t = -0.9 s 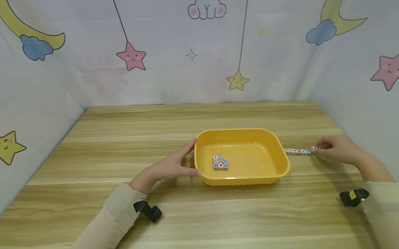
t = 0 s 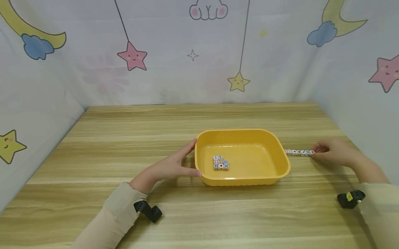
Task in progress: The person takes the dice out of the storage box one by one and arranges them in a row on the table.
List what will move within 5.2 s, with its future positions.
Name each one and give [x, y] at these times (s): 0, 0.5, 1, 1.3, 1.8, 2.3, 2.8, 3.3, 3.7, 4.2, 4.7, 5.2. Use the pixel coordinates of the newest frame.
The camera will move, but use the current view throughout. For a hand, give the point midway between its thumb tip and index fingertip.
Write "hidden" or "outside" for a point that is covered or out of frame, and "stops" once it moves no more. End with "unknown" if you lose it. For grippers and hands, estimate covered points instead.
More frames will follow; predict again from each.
right hand: [305, 154] [306, 140] [287, 132] [275, 133] [256, 137] [239, 144] [228, 153] [224, 157] [223, 159] stops

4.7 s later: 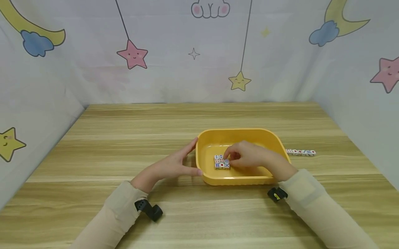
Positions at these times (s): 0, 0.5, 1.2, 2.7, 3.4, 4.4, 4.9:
small white die: [226, 161] [227, 161] [229, 160] [275, 141] [308, 140] [318, 146] [318, 151]
right hand: [224, 161] [224, 161] [227, 162] [271, 144] [301, 143] [312, 148] [312, 151]

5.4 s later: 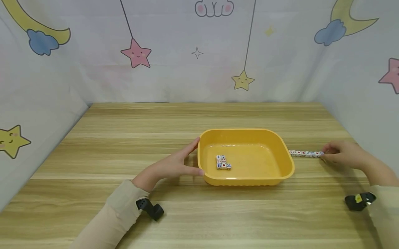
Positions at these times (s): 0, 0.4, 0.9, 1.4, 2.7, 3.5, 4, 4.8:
right hand: [314, 154] [314, 155] [313, 142] [284, 137] [233, 157] [227, 163] [226, 166] [226, 166]

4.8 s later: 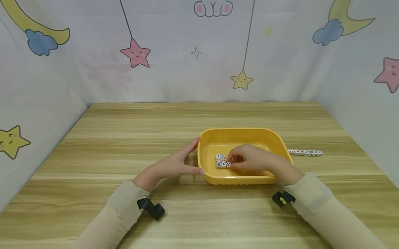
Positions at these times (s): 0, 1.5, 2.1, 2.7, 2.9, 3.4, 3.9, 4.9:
small white die: [229, 165] [243, 152] [257, 147] [275, 141] [282, 141] [302, 140] [318, 141] [326, 151]
right hand: [225, 165] [240, 155] [253, 150] [270, 144] [278, 144] [297, 142] [312, 143] [319, 152]

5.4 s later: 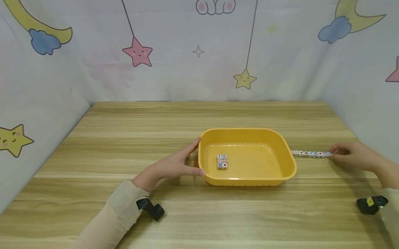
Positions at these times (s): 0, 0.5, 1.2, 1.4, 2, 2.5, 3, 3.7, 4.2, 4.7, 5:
right hand: [322, 154] [324, 145] [291, 135] [283, 135] [258, 139] [242, 144] [230, 146] [226, 153] [223, 156] stops

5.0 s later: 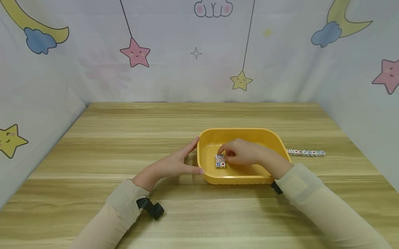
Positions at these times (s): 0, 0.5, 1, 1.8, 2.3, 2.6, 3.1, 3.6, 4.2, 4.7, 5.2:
small white die: [222, 157] [223, 157] [224, 157] [225, 156] [227, 154] [229, 150] [242, 144] [259, 139] [281, 137] [296, 138] [312, 139]
right hand: [219, 157] [219, 157] [220, 157] [221, 157] [223, 155] [226, 151] [238, 146] [255, 143] [275, 139] [290, 140] [307, 140]

